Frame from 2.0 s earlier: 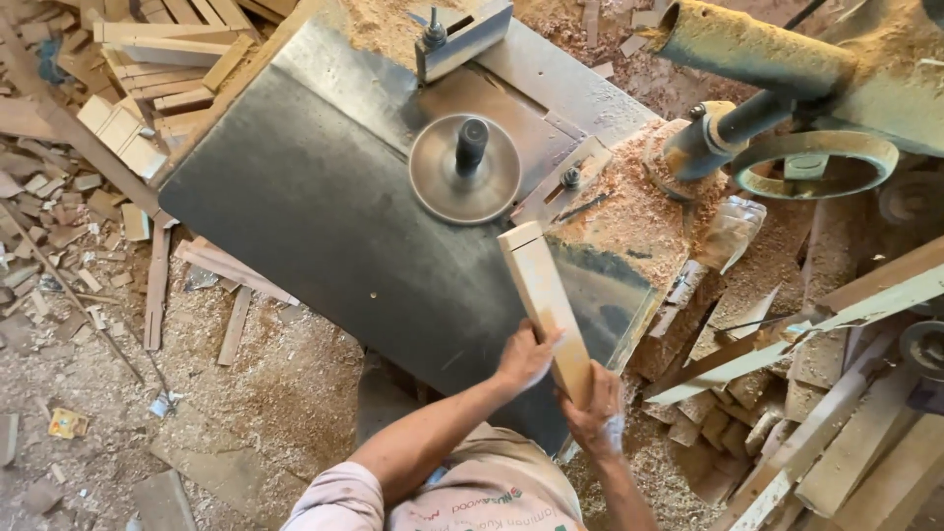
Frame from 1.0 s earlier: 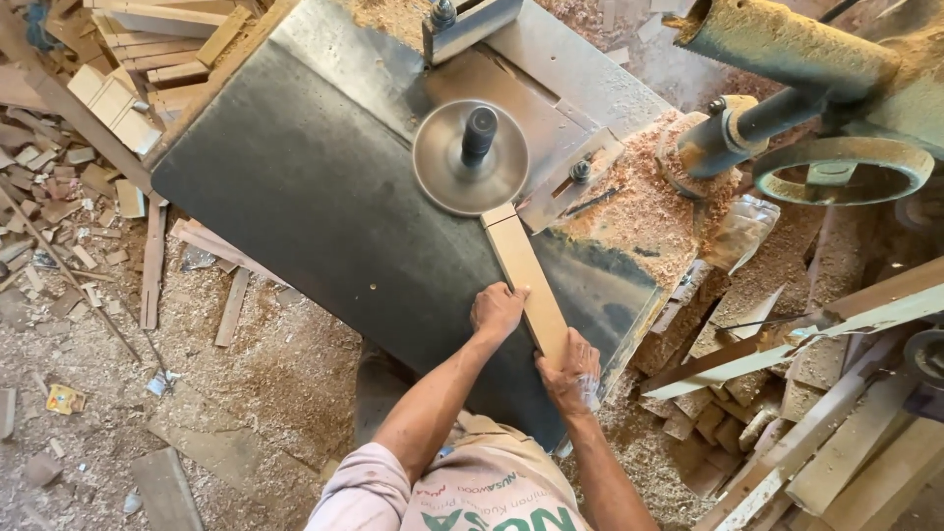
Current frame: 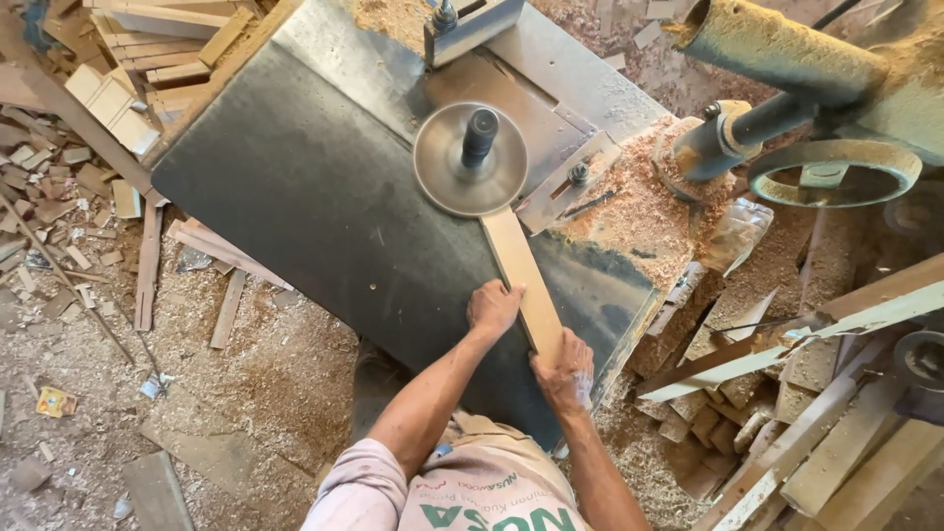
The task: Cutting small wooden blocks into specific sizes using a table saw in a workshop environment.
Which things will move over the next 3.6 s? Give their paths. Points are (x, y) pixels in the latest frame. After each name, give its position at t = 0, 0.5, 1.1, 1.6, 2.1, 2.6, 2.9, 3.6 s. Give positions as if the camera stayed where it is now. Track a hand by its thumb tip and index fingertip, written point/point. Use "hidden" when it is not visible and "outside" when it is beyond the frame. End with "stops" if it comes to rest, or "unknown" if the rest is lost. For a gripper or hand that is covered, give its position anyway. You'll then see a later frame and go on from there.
long pale wooden block: (524, 282) (556, 353) (536, 312) (528, 291) (524, 282) (521, 277) (520, 277) (429, 369)
left hand: (519, 288)/(508, 302) (568, 347)/(536, 339) (531, 313)/(515, 328) (523, 293)/(508, 306) (518, 285)/(506, 300) (515, 281)/(503, 296) (514, 281)/(502, 296) (413, 382)/(404, 387)
right hand: (531, 355)/(563, 328) (546, 411)/(579, 378) (543, 375)/(575, 350) (531, 356)/(566, 328) (528, 347)/(562, 320) (525, 344)/(559, 318) (526, 345)/(558, 317) (485, 418)/(498, 376)

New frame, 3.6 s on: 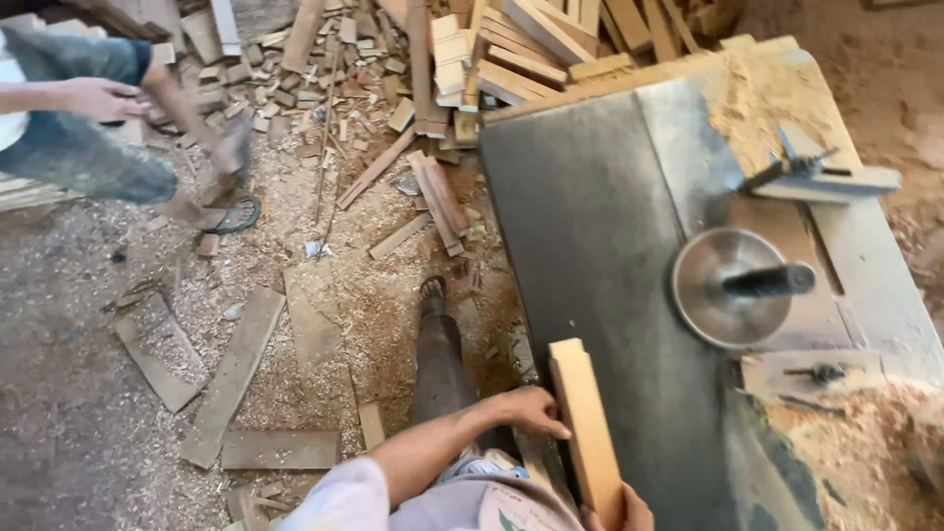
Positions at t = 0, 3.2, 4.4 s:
long pale wooden block: (590, 435) (393, 232) (393, 232)
short reddish wooden block: hidden (449, 163) (641, 480)
left hand: (568, 434)/(548, 428) (404, 291)/(387, 288) (526, 360)/(526, 358)
right hand: (584, 509)/(616, 482) (434, 176)/(440, 185) outside

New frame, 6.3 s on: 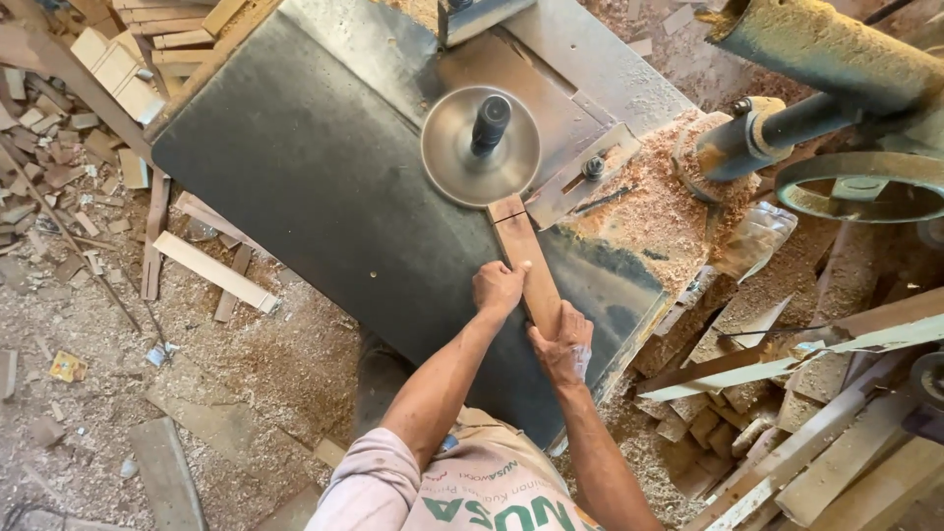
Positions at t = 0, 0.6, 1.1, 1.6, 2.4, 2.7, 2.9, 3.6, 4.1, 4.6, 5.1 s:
short reddish wooden block: (528, 268) (523, 260) (522, 258) (525, 265) (549, 335) (539, 303) (532, 292) (529, 275) (528, 270) (524, 261) (521, 255)
left hand: (525, 264)/(514, 281) (520, 257)/(509, 275) (517, 253)/(507, 270) (523, 263)/(509, 283) (544, 328)/(545, 325) (536, 318)/(519, 336) (531, 303)/(514, 321) (525, 285)/(516, 296) (527, 280)/(514, 292) (523, 273)/(510, 286) (520, 265)/(508, 278)
right hand: (528, 327)/(562, 300) (523, 320)/(557, 291) (521, 317)/(556, 290) (527, 328)/(558, 303) (559, 377)/(547, 373) (536, 365)/(571, 337) (532, 353)/(567, 326) (528, 334)/(563, 309) (526, 330)/(562, 304) (523, 321)/(557, 295) (518, 315)/(552, 291)

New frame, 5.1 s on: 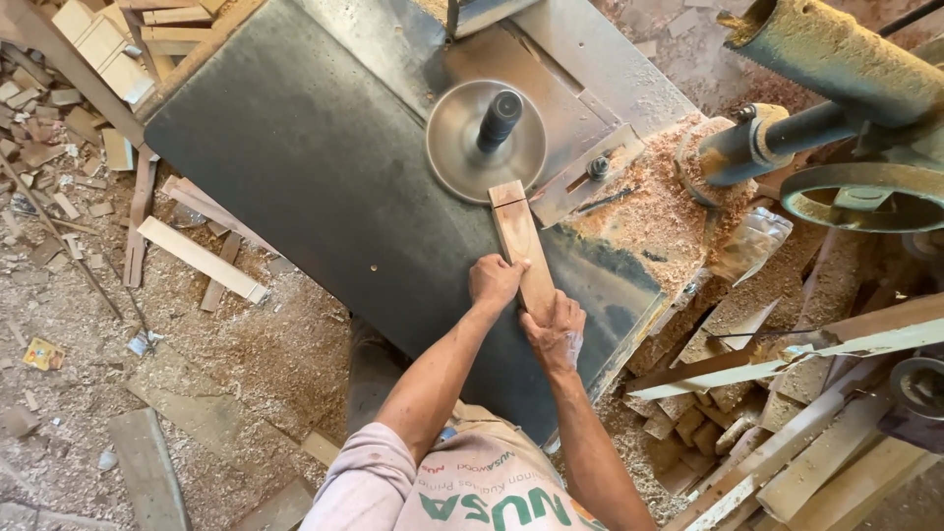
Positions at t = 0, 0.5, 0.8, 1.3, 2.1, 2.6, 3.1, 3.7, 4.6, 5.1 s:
short reddish wooden block: (524, 252) (523, 252) (526, 255) (548, 344) (536, 342) (533, 286) (525, 268) (521, 257) (549, 336) (562, 314)
left hand: (523, 263)/(510, 275) (521, 264)/(509, 275) (524, 272)/(512, 284) (533, 346)/(516, 339) (507, 326)/(496, 312) (526, 293)/(515, 306) (518, 273)/(509, 284) (513, 259)/(503, 270) (532, 376)/(558, 368) (577, 333)/(549, 326)
right hand: (519, 312)/(554, 289) (520, 312)/(554, 289) (523, 322)/(557, 297) (552, 400)/(585, 376) (544, 400)/(577, 373) (527, 346)/(562, 322) (518, 328)/(554, 304) (510, 316)/(548, 293) (547, 406)/(580, 380) (543, 392)/(591, 343)

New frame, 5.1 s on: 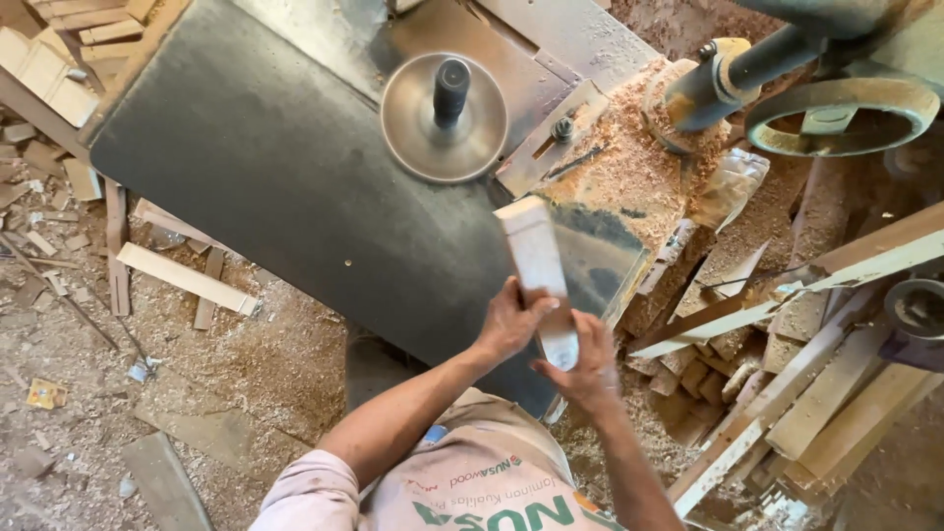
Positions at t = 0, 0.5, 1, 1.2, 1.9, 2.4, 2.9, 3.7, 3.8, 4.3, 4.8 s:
short reddish wooden block: (540, 283) (508, 259) (504, 244) (503, 241) (500, 234) (504, 243) (526, 291) (511, 253) (510, 250) (505, 239) (504, 235)
left hand: (555, 301)/(528, 297) (508, 270)/(489, 290) (503, 257)/(491, 273) (500, 255)/(490, 271) (497, 246)/(487, 262) (503, 261)/(490, 276) (538, 301)/(508, 293) (503, 266)/(491, 284) (499, 264)/(490, 278) (496, 254)/(489, 268) (493, 248)/(486, 263)
right hand: (530, 364)/(572, 309) (508, 322)/(541, 291) (508, 309)/(537, 277) (506, 307)/(536, 276) (503, 300)/(531, 268) (510, 313)/(538, 283) (522, 361)/(556, 324) (508, 315)/(544, 286) (508, 313)/(542, 283) (505, 308)/(537, 276) (501, 302)/(533, 271)

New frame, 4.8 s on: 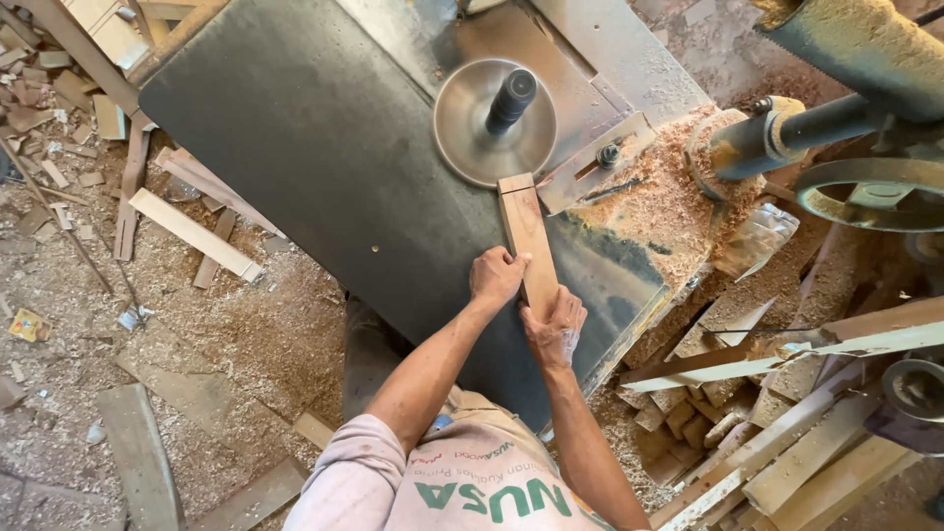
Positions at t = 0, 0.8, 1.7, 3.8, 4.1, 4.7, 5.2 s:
short reddish wooden block: (529, 245) (530, 240) (408, 316) (211, 222) stops
golden-brown wooden block: hidden hidden hidden (174, 21) (39, 122) (30, 305) (465, 319)
left hand: (524, 256)/(513, 269) (524, 250)/(511, 266) (351, 341)/(349, 354) unknown
right hand: (520, 310)/(558, 285) (519, 305)/(556, 281) (398, 383)/(415, 343) (167, 25)/(183, 16) (27, 111)/(55, 111) (33, 338)/(74, 301) (470, 366)/(499, 336)

